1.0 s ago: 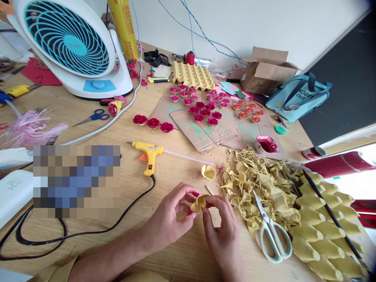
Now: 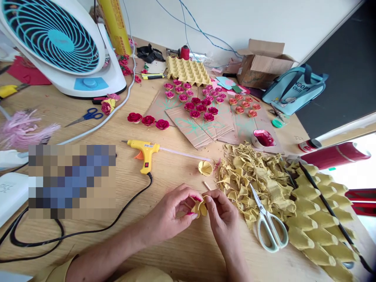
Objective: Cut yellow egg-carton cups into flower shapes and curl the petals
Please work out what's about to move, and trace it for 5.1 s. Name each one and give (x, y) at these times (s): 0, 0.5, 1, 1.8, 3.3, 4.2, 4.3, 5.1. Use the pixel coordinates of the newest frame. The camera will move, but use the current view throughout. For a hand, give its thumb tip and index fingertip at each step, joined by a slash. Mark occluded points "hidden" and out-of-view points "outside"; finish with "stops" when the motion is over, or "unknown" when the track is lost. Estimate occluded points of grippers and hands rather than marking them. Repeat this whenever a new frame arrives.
small yellow egg-carton flower: (200, 208) (197, 196) (196, 199) (194, 203) stops
left hand: (195, 215)/(204, 205) (198, 203)/(194, 192) (194, 202)/(198, 195) (189, 204)/(195, 203) stops
right hand: (207, 198)/(203, 202) (205, 204)/(202, 202) (202, 203)/(199, 201) (200, 209)/(194, 204) (202, 208)/(196, 205) (202, 208)/(196, 207) stops

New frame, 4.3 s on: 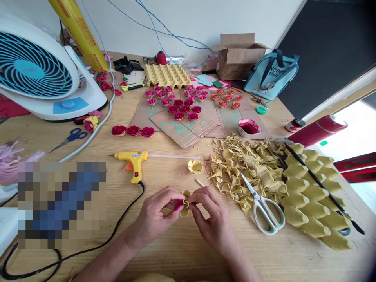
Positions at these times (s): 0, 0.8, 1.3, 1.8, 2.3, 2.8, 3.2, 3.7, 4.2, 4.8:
small yellow egg-carton flower: (185, 204) (185, 204) (185, 205) (184, 204) (183, 203) (179, 199) (178, 196) (178, 196) (178, 196) (177, 190)
left hand: (180, 203)/(185, 202) (179, 205)/(186, 205) (179, 205)/(186, 205) (178, 209)/(185, 207) (176, 205)/(184, 206) (174, 202)/(181, 199) (175, 201)/(179, 198) (175, 202)/(178, 199) (174, 198)/(178, 197) (173, 193)/(175, 192)
right hand: (193, 206)/(186, 206) (192, 206)/(188, 209) (192, 207)/(189, 210) (192, 206)/(189, 210) (190, 206)/(185, 209) (201, 197)/(196, 199) (200, 195)/(196, 197) (200, 194)/(196, 195) (201, 192)/(195, 194) (253, 219)/(247, 219)

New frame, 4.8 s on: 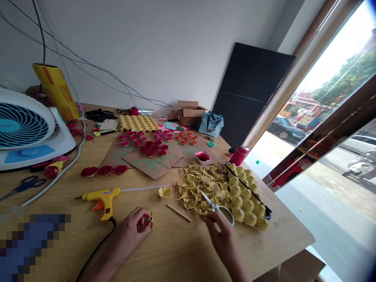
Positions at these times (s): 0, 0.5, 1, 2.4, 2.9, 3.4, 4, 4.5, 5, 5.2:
small yellow egg-carton flower: (149, 219) (145, 208) (147, 200) (150, 198) stops
long black paintbrush: (246, 186) (246, 186) (245, 186) hidden hidden hidden (212, 179) stops
partly cut yellow egg-carton tray: (245, 196) (245, 196) (245, 196) (245, 196) (245, 196) (245, 196) (245, 195) (245, 195) (258, 190) (256, 188)
left hand: (146, 223)/(148, 221) (143, 212)/(144, 210) (145, 203)/(144, 201) (142, 201)/(144, 194) (140, 202)/(143, 195) (139, 201)/(142, 195) (139, 200)/(140, 193) (138, 200)/(139, 194) stops
right hand: (208, 219)/(205, 222) (233, 211)/(231, 212) (255, 194)/(255, 194) unknown

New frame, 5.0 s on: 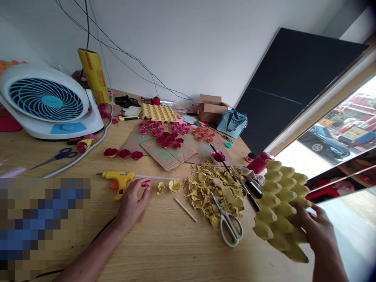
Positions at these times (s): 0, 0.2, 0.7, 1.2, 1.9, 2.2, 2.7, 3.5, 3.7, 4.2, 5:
partly cut yellow egg-carton tray: (281, 208) (281, 207) (197, 184) (187, 181) (178, 190) (176, 192) (184, 186) (188, 177) (188, 178) (189, 182) (186, 183)
left hand: (147, 187)/(150, 181) (147, 187)/(149, 182) (165, 203)/(169, 190) (172, 212)/(167, 193) (165, 208)/(166, 194) (158, 202)/(167, 193) (172, 212)/(170, 211) (165, 212)/(160, 213) (165, 211)/(163, 211) (168, 213)/(165, 214) (164, 209)/(170, 210)
right hand: (299, 203)/(305, 202) (293, 201)/(296, 199) (216, 178)/(222, 171) (206, 186)/(217, 171) (193, 199)/(190, 185) (196, 198)/(190, 185) (202, 194)/(194, 182) (194, 200)/(195, 186) (196, 199)/(195, 185) (202, 199)/(198, 185) (208, 193)/(200, 180)

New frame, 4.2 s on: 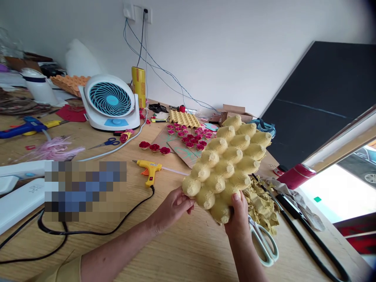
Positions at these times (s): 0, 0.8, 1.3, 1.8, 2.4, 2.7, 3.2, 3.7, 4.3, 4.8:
partly cut yellow egg-carton tray: (226, 167) (222, 169) (242, 167) (237, 166) (229, 162) (234, 172) (229, 180) (233, 179) (234, 181) (235, 183)
left hand: (197, 201)/(193, 202) (191, 198)/(197, 200) (200, 211)/(194, 219) (193, 178)/(197, 179) (198, 183)/(196, 177) (198, 186)/(197, 180) (199, 191)/(196, 184) (201, 192)/(199, 184) (205, 193)/(203, 185) (205, 194)/(204, 185)
right hand: (233, 193)/(227, 181) (239, 189)/(229, 177) (255, 189)/(249, 175) (249, 190)/(240, 177) (223, 198)/(224, 184) (243, 200)/(224, 185) (231, 202)/(220, 187) (232, 201)/(221, 184) (244, 203)/(230, 185) (248, 203)/(229, 182)

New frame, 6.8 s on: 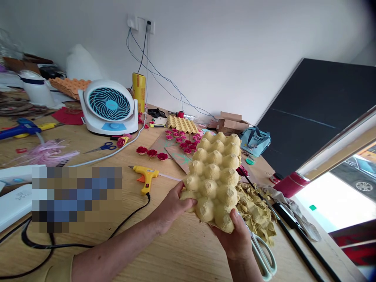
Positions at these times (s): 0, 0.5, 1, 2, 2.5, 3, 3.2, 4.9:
partly cut yellow egg-carton tray: (213, 179) (214, 180) (216, 179) (217, 177) (216, 177) (221, 175) (219, 175) (221, 182)
left hand: (199, 202)/(199, 183) (201, 206)/(201, 183) (200, 205)/(202, 182) (200, 209)/(203, 191) (200, 211)/(204, 194) (203, 203)/(206, 193) (202, 201)/(204, 192) (205, 214)/(210, 200)

